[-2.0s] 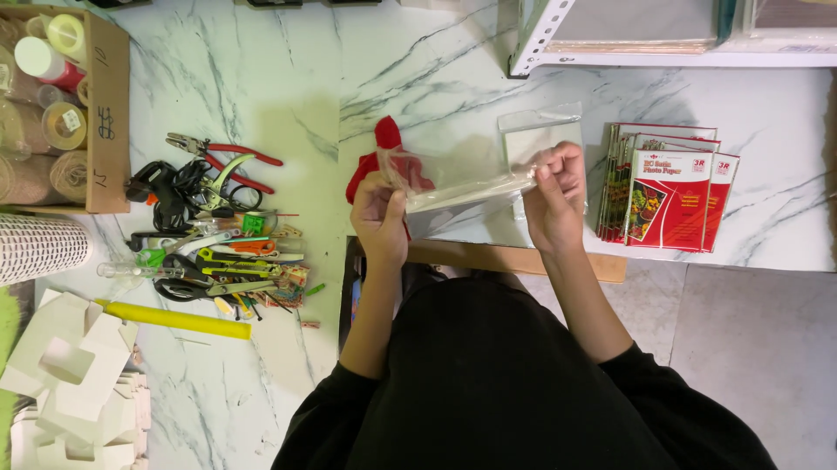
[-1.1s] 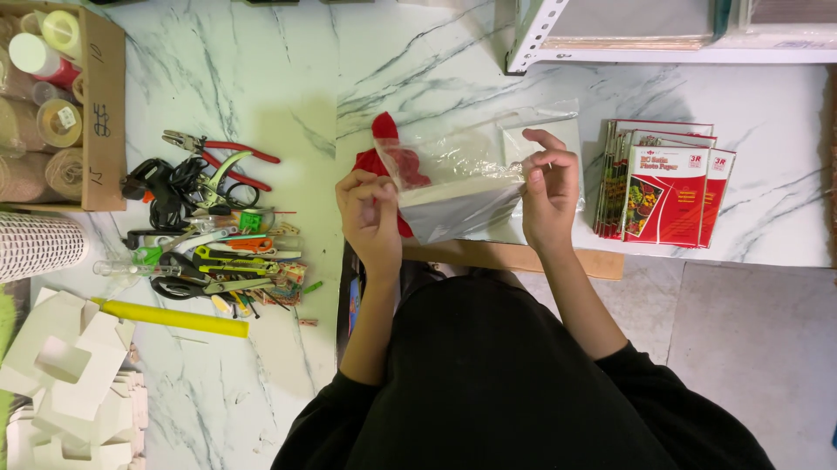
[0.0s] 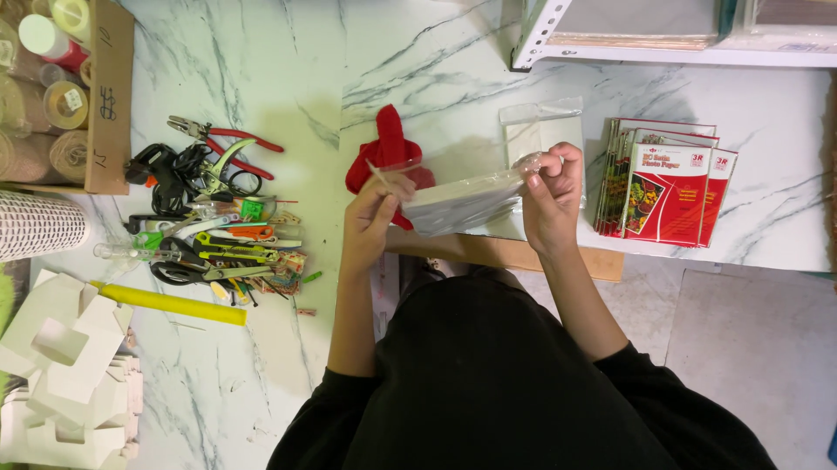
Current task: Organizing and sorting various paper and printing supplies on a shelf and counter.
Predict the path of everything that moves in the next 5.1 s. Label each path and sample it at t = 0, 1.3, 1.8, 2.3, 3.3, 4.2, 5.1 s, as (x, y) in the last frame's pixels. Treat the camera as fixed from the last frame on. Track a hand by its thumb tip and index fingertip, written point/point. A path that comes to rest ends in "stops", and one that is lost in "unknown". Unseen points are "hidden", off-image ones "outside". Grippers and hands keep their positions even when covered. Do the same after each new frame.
white paper pack in clear plastic sleeve: (463, 204) (465, 202) (470, 203) (466, 199) (469, 213) (464, 180) (467, 171)
pack of double-sided adhesive foam dots: (539, 137) (539, 137) (539, 137) (539, 137) (539, 137) hidden (488, 168)
left hand: (398, 197)/(405, 200) (399, 192)/(407, 183) (418, 203)/(397, 194) (412, 208)/(397, 186) (418, 159)/(414, 166) (408, 153)/(411, 162) (436, 152)/(427, 148)
right hand: (531, 177)/(553, 153) (535, 169)/(522, 168) (528, 173)/(520, 170) (525, 174)/(524, 161) (514, 158)/(522, 155) (502, 184)/(497, 145) (499, 173)/(528, 147)

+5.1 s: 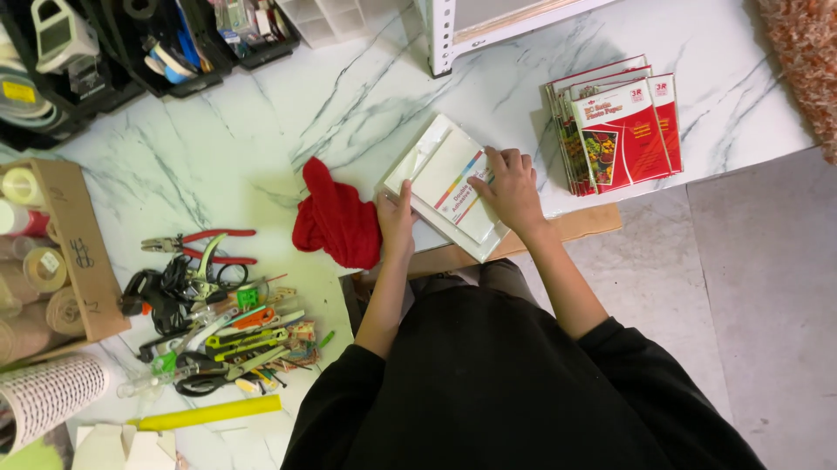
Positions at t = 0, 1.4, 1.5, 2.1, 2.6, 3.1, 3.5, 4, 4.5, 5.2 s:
white paper pack in clear plastic sleeve: (442, 191) (529, 179) (545, 156) (559, 8) outside outside outside outside outside outside
pack of double-sided adhesive foam dots: (458, 185) (536, 149) (565, 124) outside outside outside outside outside outside outside
left hand: (406, 183)/(397, 181) (478, 148)/(468, 133) (504, 120)/(490, 104) (575, 28)/(553, 8) outside outside outside outside (601, 8)/outside (631, 131)/(586, 108)
right hand: (471, 183)/(489, 150) (602, 170)/(599, 122) (635, 144)/(633, 98) outside (650, 9)/outside outside outside outside (659, 3)/outside (657, 132)/(669, 120)

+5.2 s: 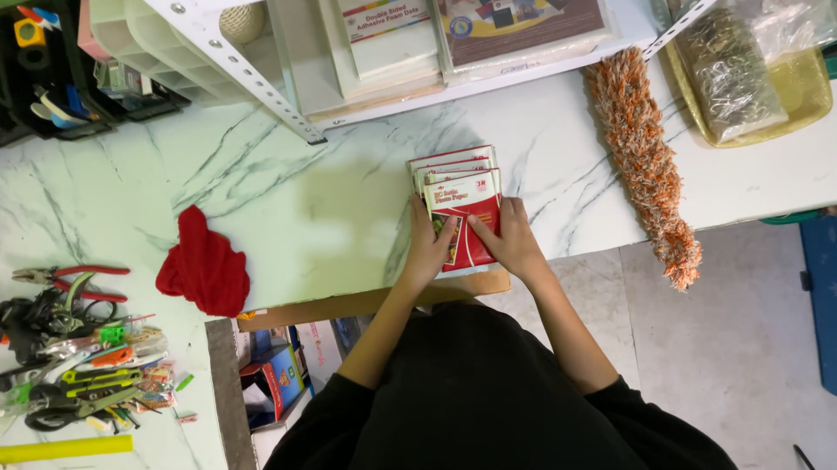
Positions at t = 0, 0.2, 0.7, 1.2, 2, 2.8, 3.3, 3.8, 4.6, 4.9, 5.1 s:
stack of small red 3R photo paper packs: (463, 218) (461, 220) (437, 221) (375, 238) (308, 230) (324, 233) (320, 227) (326, 219) (337, 224) (350, 223) (350, 223)
red 5R photo paper pack: (502, 215) (502, 215) (502, 215) (502, 215) (502, 215) (502, 215) (502, 215) (502, 215) (502, 215) (502, 215) (458, 200)
left hand: (454, 216)/(422, 190) (449, 216)/(414, 192) (425, 217)/(407, 194) (366, 237)/(345, 212) (330, 262)/(263, 217) (331, 258)/(292, 218) (322, 255)/(320, 237) (321, 243)/(314, 233) (326, 229)/(305, 219) (395, 228)/(376, 198) (447, 230)/(417, 206)
right hand: (473, 220)/(492, 207) (465, 224)/(489, 200) (448, 220)/(475, 194) (385, 245)/(411, 189) (323, 264)/(348, 194) (335, 260)/(339, 209) (331, 256)/(347, 208) (336, 254)/(371, 225) (377, 231)/(397, 217) (478, 207)/(498, 183) (495, 214)/(515, 200)

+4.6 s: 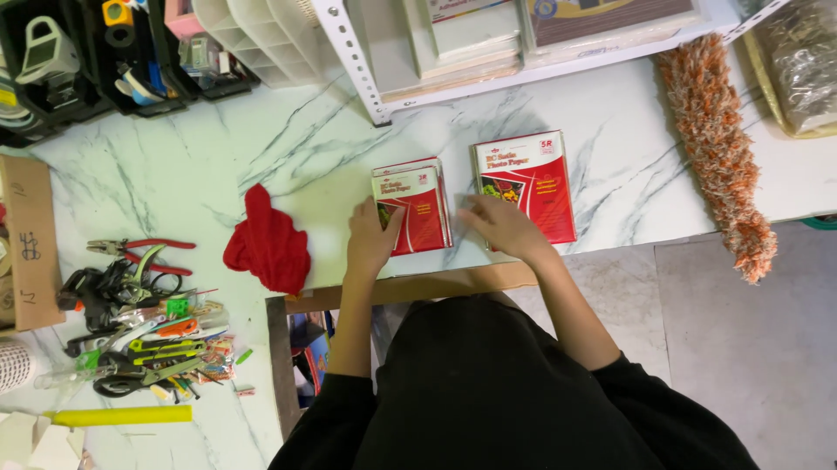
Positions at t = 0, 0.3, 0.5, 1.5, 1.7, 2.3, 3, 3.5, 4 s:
red cloth: (267, 245) (267, 245) (267, 245) (267, 245) (267, 245) (267, 245) (354, 253) (558, 206) (535, 183)
left hand: (403, 212)/(380, 201) (476, 213)/(457, 183) (517, 220)/(488, 194) (515, 191)/(506, 187) (511, 203)/(494, 193) (401, 225)/(388, 204) (317, 267)/(318, 242) (485, 282)/(481, 233) (533, 252)/(500, 200)
right hand: (459, 215)/(473, 203) (556, 197)/(576, 175) (568, 205)/(587, 194) (564, 210)/(572, 206) (563, 214)/(571, 203) (453, 225)/(452, 195) (328, 306)/(317, 224) (550, 221)/(583, 190) (518, 207)/(523, 176)

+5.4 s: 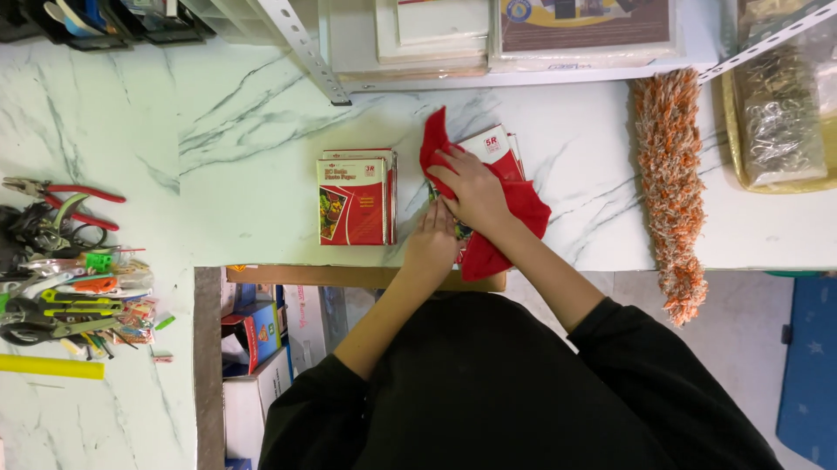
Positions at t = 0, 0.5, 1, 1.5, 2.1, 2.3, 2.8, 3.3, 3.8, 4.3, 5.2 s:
red cloth: (489, 202) (497, 198) (530, 208) (544, 226) (580, 219) (561, 211) (571, 167) (542, 211) (718, 266) (545, 189) (457, 186)
red 5R photo paper pack: (481, 183) (482, 182) (483, 195) (487, 196) (498, 194) (508, 184) (489, 219) (547, 146) (605, 170) stops
left hand: (459, 242)/(446, 208) (450, 233)/(446, 210) (462, 246)/(453, 210) (506, 267)/(501, 218) (488, 251)/(493, 209) (488, 230)/(492, 191) (452, 247)/(460, 224) (506, 194)/(507, 171) (594, 226)/(619, 202) (482, 239)/(451, 189) (471, 264)/(451, 206)
right hand: (447, 189)/(440, 165) (454, 187)/(442, 163) (516, 228)/(518, 195) (540, 212)/(550, 185) (615, 197)/(607, 176) (581, 214)/(596, 184) (569, 151)/(579, 118) (535, 242)/(539, 217) (710, 273)/(739, 260) (543, 201)/(560, 174) (442, 217)/(438, 189)

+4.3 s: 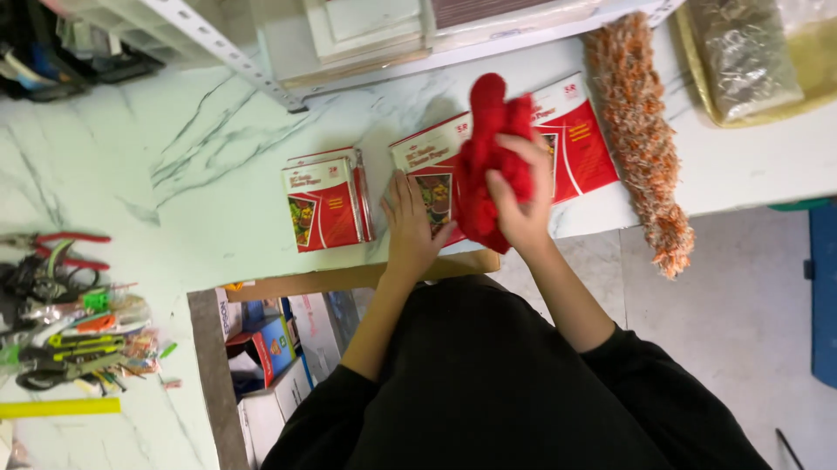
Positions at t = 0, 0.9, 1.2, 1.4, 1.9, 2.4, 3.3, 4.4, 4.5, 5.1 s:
red cloth: (494, 163) (416, 173) (464, 175) (487, 162) (512, 179) (426, 178) (507, 108) (678, 188) (652, 181) (434, 148)
red 5R photo paper pack: (442, 180) (438, 165) (430, 166) (440, 159) (449, 152) (452, 111) (476, 203) (561, 130) (554, 141) (554, 141)
stack of red 5R photo paper packs: (441, 190) (440, 189) (425, 179) (415, 176) (415, 176) (415, 176) (415, 176) (415, 176) (415, 176) (424, 183)
left hand: (453, 223)/(412, 177) (449, 250)/(418, 194) (453, 244)/(420, 187) (450, 239)/(433, 185) (482, 230)/(461, 173) (430, 224)/(426, 199) (461, 207)/(467, 187) (567, 183)/(604, 150) (576, 193)/(597, 155) (444, 242)/(407, 201)
right hand: (493, 176)/(503, 146) (407, 208)/(397, 180) (453, 219)/(450, 188) (474, 194)/(483, 159) (505, 175)/(522, 138) (454, 205)/(433, 189) (504, 141)/(520, 135) (689, 198)/(712, 194) (666, 190)/(705, 171) (440, 177)/(427, 148)

